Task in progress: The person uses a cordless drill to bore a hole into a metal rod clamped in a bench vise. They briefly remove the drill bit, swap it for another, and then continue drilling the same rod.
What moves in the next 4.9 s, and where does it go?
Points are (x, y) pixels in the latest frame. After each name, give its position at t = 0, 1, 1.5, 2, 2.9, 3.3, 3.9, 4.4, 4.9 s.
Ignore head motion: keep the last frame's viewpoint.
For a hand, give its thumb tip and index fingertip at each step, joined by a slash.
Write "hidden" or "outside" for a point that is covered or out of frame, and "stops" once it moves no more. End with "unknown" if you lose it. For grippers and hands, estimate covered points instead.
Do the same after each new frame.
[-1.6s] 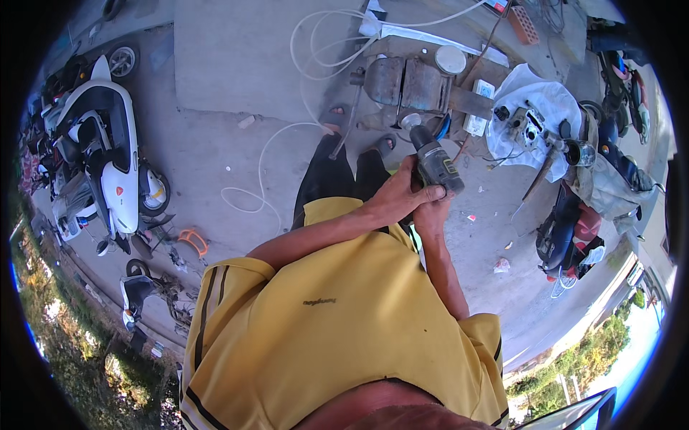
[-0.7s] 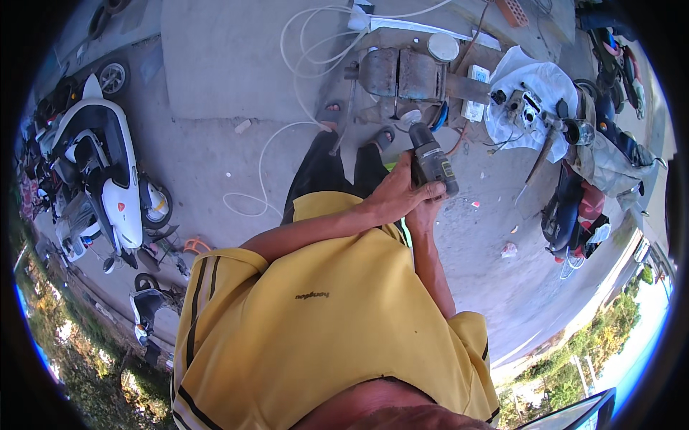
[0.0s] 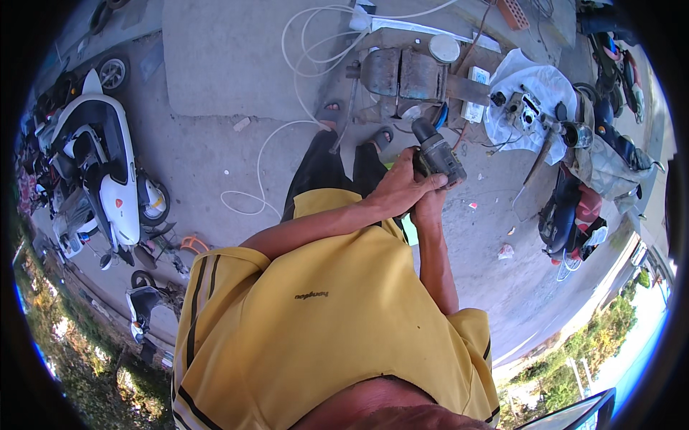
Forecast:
gray cordless drill: (437, 156) (446, 143) (432, 146) (435, 149) (438, 144) (438, 141) (435, 148) (422, 152) (396, 155)
left hand: (442, 179)/(419, 152) (451, 163)/(430, 141) (441, 162)/(425, 140) (441, 162)/(424, 149) (443, 157)/(418, 145) (442, 154)/(418, 142) (424, 151)/(421, 146) (412, 147)/(420, 145) (383, 144)/(401, 153)
right hand: (416, 169)/(422, 159) (433, 160)/(433, 144) (417, 165)/(419, 147) (419, 168)/(423, 151) (423, 164)/(423, 150) (422, 163)/(416, 154) (412, 166)/(416, 149) (399, 168)/(404, 156) (377, 174)/(382, 166)

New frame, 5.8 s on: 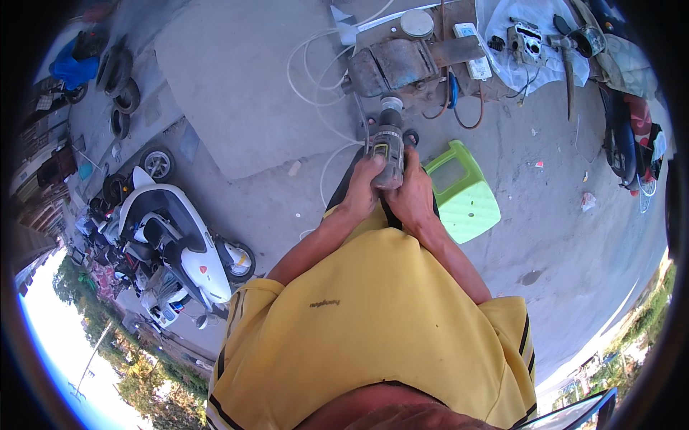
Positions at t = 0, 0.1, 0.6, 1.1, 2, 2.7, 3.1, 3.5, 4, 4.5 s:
gray cordless drill: (389, 148) (393, 144) (372, 147) (364, 148) (358, 149) (353, 145) (358, 142) (357, 142) (360, 149) (366, 155)
left hand: (375, 154)/(398, 146) (382, 159)/(402, 147) (353, 154)/(382, 145) (340, 153)/(369, 150) (348, 167)/(370, 144) (347, 167)/(360, 140) (355, 169)/(364, 135) (357, 169)/(364, 140) (357, 175)/(362, 144) (362, 181)/(365, 146)
right hand: (383, 178)/(403, 150) (385, 177)/(405, 150) (370, 177)/(392, 152) (358, 177)/(382, 153) (341, 164)/(369, 151) (330, 153)/(355, 143) (330, 151)/(354, 142) (330, 154)/(352, 145) (333, 162)/(353, 152) (342, 170)/(360, 160)

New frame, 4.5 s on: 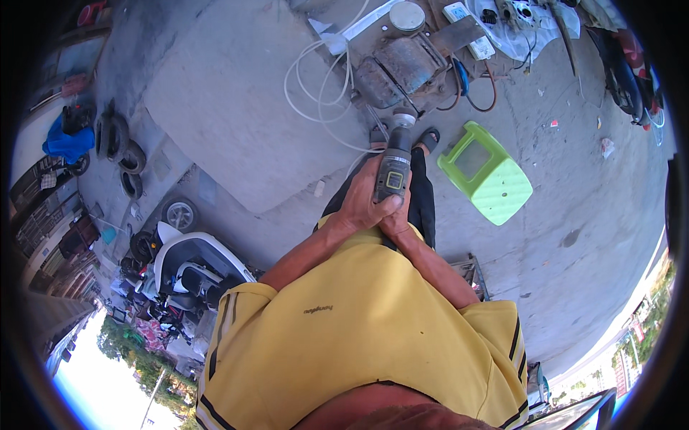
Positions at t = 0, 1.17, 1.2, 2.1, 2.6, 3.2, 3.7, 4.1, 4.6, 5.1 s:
gray cordless drill: (395, 168) (389, 165) (388, 165) (374, 159) (381, 160) (426, 169) (468, 146) (470, 129) (461, 120) (461, 122)
left hand: (400, 199)/(392, 159) (400, 196)/(386, 152) (399, 197)/(386, 152) (389, 192)/(382, 152) (396, 191)/(387, 149) (443, 205)/(422, 157) (489, 187)/(455, 152) (502, 155)/(459, 134) (495, 141)/(456, 121) (491, 143)/(461, 121)
right hand: (373, 188)/(389, 173) (368, 183)/(373, 171) (367, 183)/(373, 171) (348, 176)/(356, 163) (357, 177)/(367, 164) (386, 195)/(393, 180) (445, 177)/(448, 160) (467, 162)/(461, 149) (466, 149)/(459, 136) (468, 152)/(463, 138)

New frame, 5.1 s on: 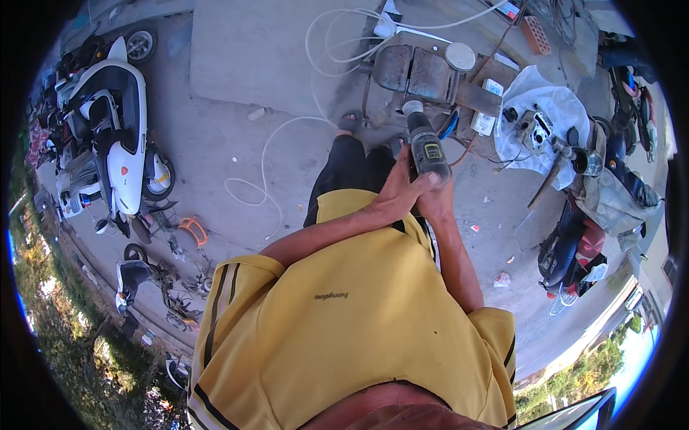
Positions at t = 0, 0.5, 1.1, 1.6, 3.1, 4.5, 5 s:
gray cordless drill: (426, 147) (397, 146) (386, 147) (398, 150) (434, 151) (449, 146) (462, 125)
left hand: (438, 176)/(427, 146) (397, 170)/(398, 149) (376, 170)/(389, 152) (401, 179)/(402, 151) (458, 177)/(428, 145) (466, 165)/(445, 151) (471, 132)/(468, 137)
right hand: (410, 172)/(415, 160) (377, 178)/(391, 165) (360, 173)/(379, 164) (370, 175)/(388, 164) (411, 180)/(414, 160) (443, 167)/(436, 163) (464, 153)/(459, 154)

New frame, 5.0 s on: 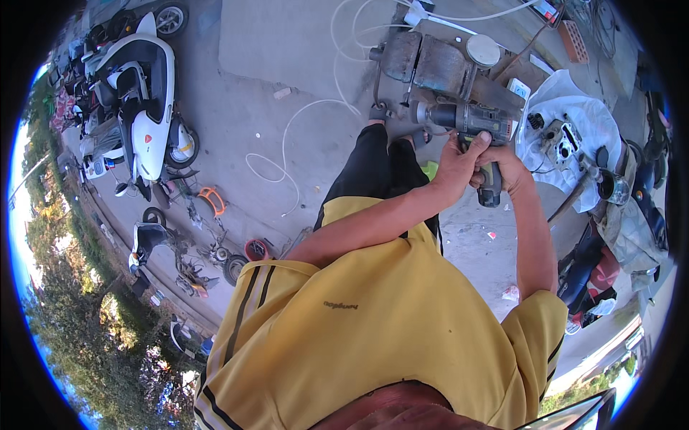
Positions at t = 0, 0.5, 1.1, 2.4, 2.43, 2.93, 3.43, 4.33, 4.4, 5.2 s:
gray cordless drill: (477, 125) (484, 111) (472, 76) (478, 75) (478, 75) (481, 82) (484, 80) (452, 54) (448, 52) (475, 89)
left hand: (484, 133)/(482, 139) (491, 114)/(489, 120) (482, 79)/(485, 85) (489, 79)/(493, 87) (489, 81)/(494, 88) (492, 85)/(498, 94) (493, 82)/(499, 92) (456, 53)/(470, 60) (450, 49)/(466, 58) (482, 95)/(489, 100)
right hand: (475, 156)/(470, 157) (494, 138)/(487, 142) (495, 102)/(493, 111) (499, 106)/(493, 108) (499, 107)/(493, 110) (504, 109)/(500, 113) (508, 107)/(506, 111) (485, 73)/(491, 82) (479, 69)/(485, 78) (494, 121)/(491, 124)

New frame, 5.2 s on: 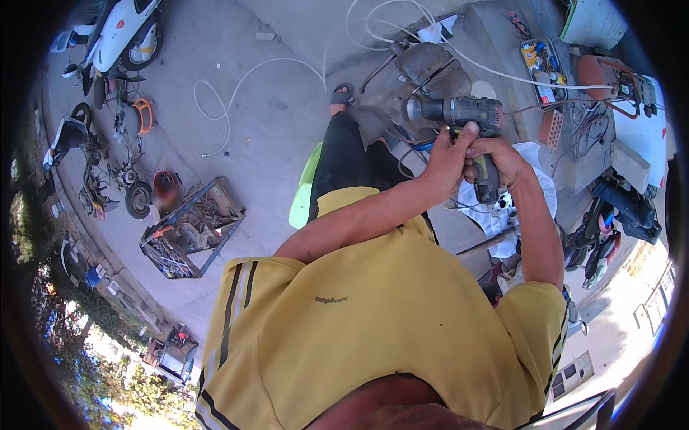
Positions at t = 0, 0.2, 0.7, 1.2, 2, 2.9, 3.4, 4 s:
gray cordless drill: (466, 117) (453, 143) (432, 154) (403, 160) (406, 165) (413, 126) (419, 129) (423, 239)
metal rod with a round head (engine valve): (413, 91) (413, 91) (413, 91) (413, 91) (413, 91) (414, 92) (419, 95) (415, 196)
steel vise handle bar: (377, 71) (377, 71) (377, 71) (377, 71) (373, 67) (372, 61) (429, 16) (439, 15)
left hand: (472, 125)/(472, 132) (454, 151)/(454, 155) (428, 160)/(422, 161) (401, 155)/(401, 161) (376, 74)/(373, 62) (373, 57)/(367, 76) (422, 18)/(442, 18) (407, 156)/(425, 165)
right hand: (469, 149)/(463, 150) (445, 171)/(440, 168) (408, 172)/(405, 169) (372, 165)/(369, 161) (387, 141)/(403, 144) (402, 94)/(406, 106) (406, 97)/(412, 106) (398, 178)/(436, 195)

